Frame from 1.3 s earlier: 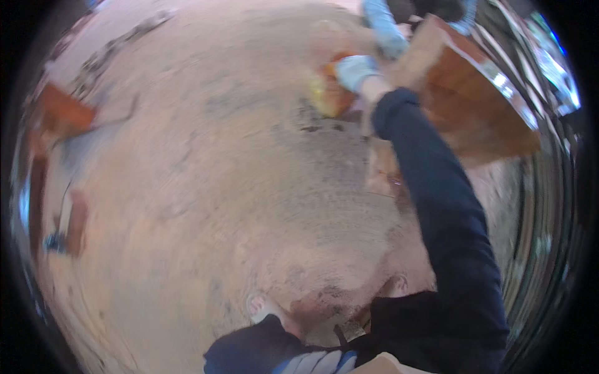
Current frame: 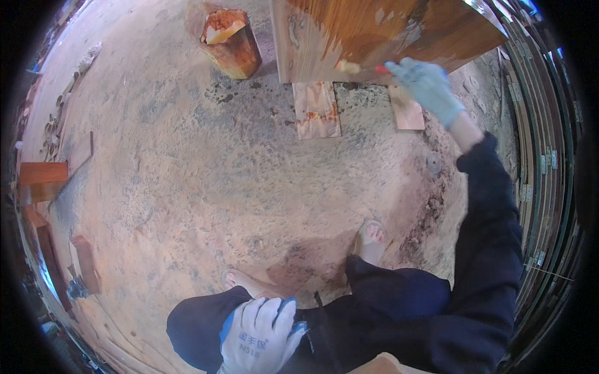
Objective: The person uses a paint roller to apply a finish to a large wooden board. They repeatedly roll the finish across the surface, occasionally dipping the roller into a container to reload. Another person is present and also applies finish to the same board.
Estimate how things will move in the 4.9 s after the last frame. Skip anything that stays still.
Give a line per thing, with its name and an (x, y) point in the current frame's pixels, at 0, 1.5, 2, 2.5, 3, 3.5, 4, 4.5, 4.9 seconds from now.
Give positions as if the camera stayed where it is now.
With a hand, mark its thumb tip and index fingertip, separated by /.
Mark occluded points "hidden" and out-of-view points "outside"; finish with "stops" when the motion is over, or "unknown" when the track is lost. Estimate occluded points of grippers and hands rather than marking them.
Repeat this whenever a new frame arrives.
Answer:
small paint roller with red handle: (372, 68) (296, 40) (296, 65) (297, 63) (305, 77) (322, 72) (377, 44) (408, 67) (352, 52)
left hand: (300, 327)/(294, 303) (308, 342)/(297, 314) (298, 343)/(294, 316) (296, 339)/(292, 313) (298, 335)/(291, 309) (298, 336)/(293, 310) (294, 331)/(291, 305) (296, 326)/(291, 303) (291, 310)/(288, 289)
right hand: (398, 77)/(392, 66) (323, 24)/(310, 10) (315, 51)/(315, 48) (320, 58)/(314, 54) (327, 72)/(327, 71) (338, 66)/(338, 68) (414, 56)/(406, 40) (438, 97)/(442, 84) (396, 85)/(397, 72)

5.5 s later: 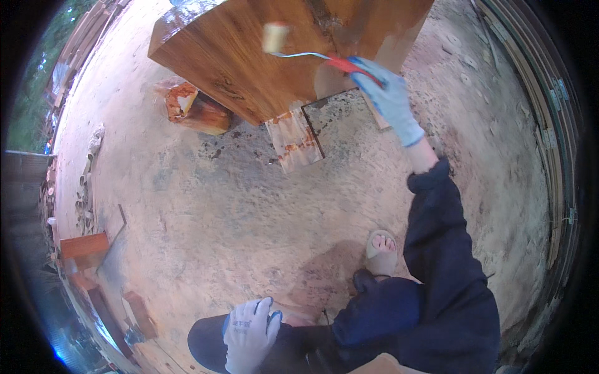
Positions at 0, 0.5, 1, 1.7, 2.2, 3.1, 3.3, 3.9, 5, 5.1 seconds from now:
small paint roller with red handle: (316, 55) (342, 40) (321, 55) (328, 119) (345, 98) (338, 98) (370, 60) (396, 60) (412, 68) (411, 67)
right hand: (362, 82)/(362, 69) (360, 80)/(358, 85) (341, 93)/(341, 103) (333, 136)/(338, 146) (349, 116)/(341, 135) (342, 118)/(339, 139) (373, 88)/(356, 102) (402, 87)/(397, 95) (417, 95)/(406, 108) (413, 90)/(402, 103)

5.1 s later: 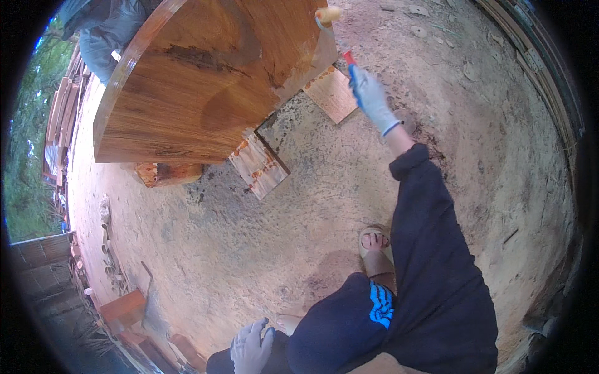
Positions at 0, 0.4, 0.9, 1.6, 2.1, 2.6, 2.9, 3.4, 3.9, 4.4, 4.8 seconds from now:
small paint roller with red handle: (342, 47) (331, 60) (335, 63) (314, 106) (325, 97) (304, 101) (322, 91) (327, 78) (342, 66) (345, 48) (329, 56)
left hand: (273, 333)/(265, 320) (271, 331)/(263, 321) (278, 317)/(272, 307) (285, 306)/(279, 294) (286, 310)/(278, 297) (287, 303)/(279, 290) (286, 308)/(278, 295) (293, 306)/(287, 293) (298, 304)/(292, 289) (305, 301)/(299, 286) (311, 299)/(305, 285)
right hand: (352, 71)/(349, 88) (332, 81)/(320, 96) (336, 71)/(326, 87) (318, 133)/(317, 139) (315, 118)/(328, 110) (296, 118)/(302, 113) (331, 96)/(324, 101) (335, 84)/(330, 86) (358, 61)/(346, 70) (369, 50)/(357, 58) (356, 65)/(343, 73)

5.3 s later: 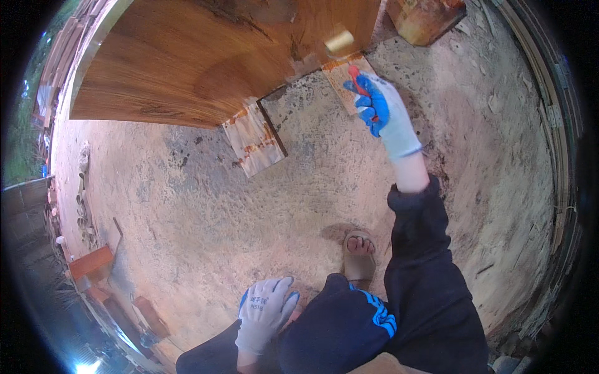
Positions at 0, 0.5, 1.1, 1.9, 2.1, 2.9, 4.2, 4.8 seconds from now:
small paint roller with red handle: (350, 64) (374, 30) (381, 21) (326, 27) (350, 67) (351, 57) (309, 75) (332, 67)
left hand: (295, 298)/(288, 283) (55, 161)/(60, 144) (54, 125)/(64, 107) (67, 119)/(69, 106) (70, 120)/(69, 106) (161, 226)/(168, 217) (284, 228)/(290, 219) (263, 235)/(270, 227)
right hand: (363, 76)/(352, 73) (383, 68)/(384, 50) (380, 72)/(385, 53) (357, 70)/(346, 57) (375, 91)/(362, 79) (379, 62)/(383, 60) (353, 80)/(336, 70) (360, 76)/(348, 68)

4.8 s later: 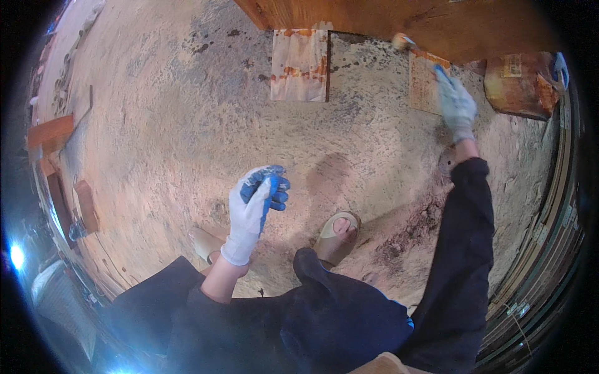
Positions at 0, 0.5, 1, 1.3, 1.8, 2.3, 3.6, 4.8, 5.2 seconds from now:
small paint roller with red handle: (422, 55) (469, 77) (360, 39) (359, 37) (360, 38) (363, 35) (350, 19) (424, 57) hidden
left hand: (267, 178)/(276, 169) (269, 179)/(277, 173) (267, 183)/(276, 176) (266, 186)/(274, 180) (263, 185)/(274, 179) (268, 190)/(279, 185) (265, 197)/(275, 191) (311, 191)/(323, 187) (314, 200)/(325, 197)
right hand: (441, 83)/(435, 68) (480, 105)/(479, 89) (394, 70)/(381, 51) (386, 65)/(380, 48) (394, 66)/(379, 49) (391, 61)/(378, 44) (384, 47)/(377, 30) (411, 76)/(419, 86) outside/(467, 6)

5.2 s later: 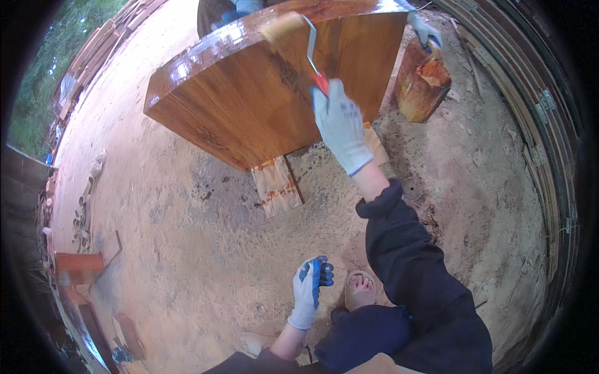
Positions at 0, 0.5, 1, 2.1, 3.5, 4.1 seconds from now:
small paint roller with red handle: (311, 61) (413, 53) (398, 77) (383, 123) (396, 122) (407, 110)
left hand: (314, 262)/(323, 259) (300, 255)/(308, 255) (291, 262)/(294, 262) (310, 260)/(311, 262) (313, 262)/(315, 263) (306, 257)/(309, 259)
right hand: (316, 98)/(328, 97) (418, 80)/(412, 77) (406, 99)/(400, 94) (382, 134)/(372, 138) (400, 124)/(403, 133) (407, 117)/(401, 129)

